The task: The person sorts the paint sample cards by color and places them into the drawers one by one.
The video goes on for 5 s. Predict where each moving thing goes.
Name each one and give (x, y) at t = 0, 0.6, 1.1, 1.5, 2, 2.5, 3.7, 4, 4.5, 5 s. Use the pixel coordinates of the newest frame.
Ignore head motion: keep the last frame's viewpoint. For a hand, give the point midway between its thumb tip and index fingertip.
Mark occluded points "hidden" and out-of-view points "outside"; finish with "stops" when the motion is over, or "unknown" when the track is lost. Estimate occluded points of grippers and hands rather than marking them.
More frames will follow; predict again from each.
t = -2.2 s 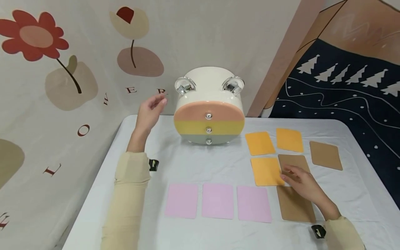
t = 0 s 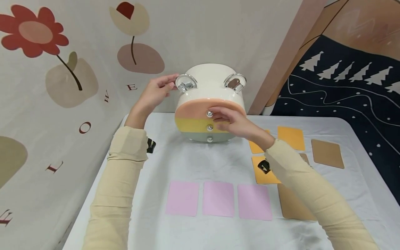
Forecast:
peach drawer: (209, 110) (208, 125) (210, 135) stops
right hand: (207, 119) (208, 137) (210, 154) (216, 155) (257, 141) (295, 153) (302, 193) (300, 195) (302, 194) (308, 188)

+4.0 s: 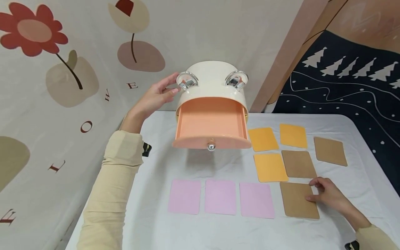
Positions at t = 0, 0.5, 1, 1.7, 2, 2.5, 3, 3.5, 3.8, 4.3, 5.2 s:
brown paint sample card: (299, 200) (299, 201) (302, 200) (306, 153) (288, 125) (249, 114) (225, 122) (218, 125) stops
right hand: (303, 193) (304, 192) (310, 187) (317, 138) (301, 108) (260, 96) (235, 105) (257, 109) (282, 122) (302, 147) (303, 160)

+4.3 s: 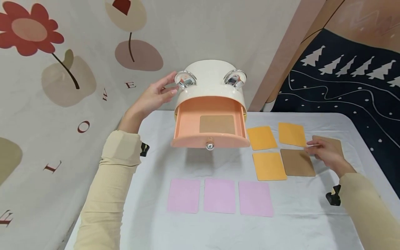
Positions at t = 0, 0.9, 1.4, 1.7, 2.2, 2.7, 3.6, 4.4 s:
brown paint sample card: (298, 162) (297, 165) (304, 167) (307, 158) (305, 131) (269, 116) (225, 119) (214, 123)
right hand: (301, 146) (301, 158) (311, 155) (319, 146) (317, 116) (280, 99) (234, 102) (245, 106)

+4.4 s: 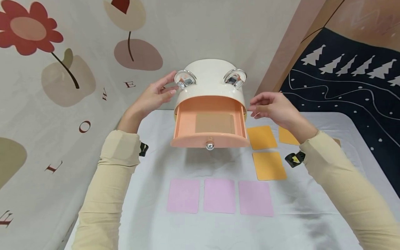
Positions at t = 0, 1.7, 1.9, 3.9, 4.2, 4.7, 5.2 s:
brown paint sample card: (338, 142) (338, 142) (328, 148) (313, 121) (292, 109) (250, 113) (230, 117)
right hand: (246, 106) (336, 145) (333, 146) (327, 123) (307, 111) (263, 110) (242, 115)

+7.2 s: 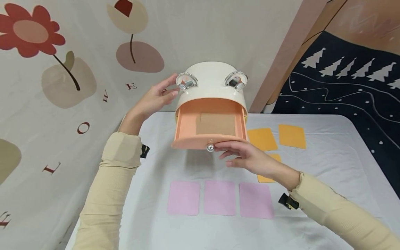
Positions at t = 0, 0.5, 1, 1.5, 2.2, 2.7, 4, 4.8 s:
peach drawer: (211, 135) (211, 116) (211, 108) stops
yellow drawer: hidden (208, 127) (208, 127) (210, 125) (211, 134) (212, 147) (212, 152) (212, 152)
right hand: (215, 156) (216, 129) (214, 122) (208, 130) (209, 143) (213, 164) (263, 156) (273, 156)

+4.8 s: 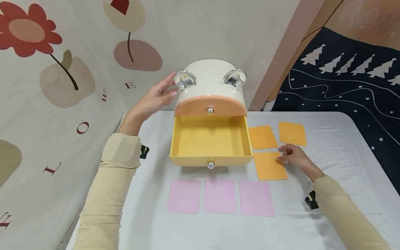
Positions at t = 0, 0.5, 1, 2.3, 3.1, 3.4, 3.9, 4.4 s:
orange paint sample card: (271, 166) (269, 167) (278, 157) (225, 133) (217, 143) stops
right hand: (272, 154) (275, 156) (288, 143) (235, 116) (245, 113) (262, 114) (288, 124) (295, 133)

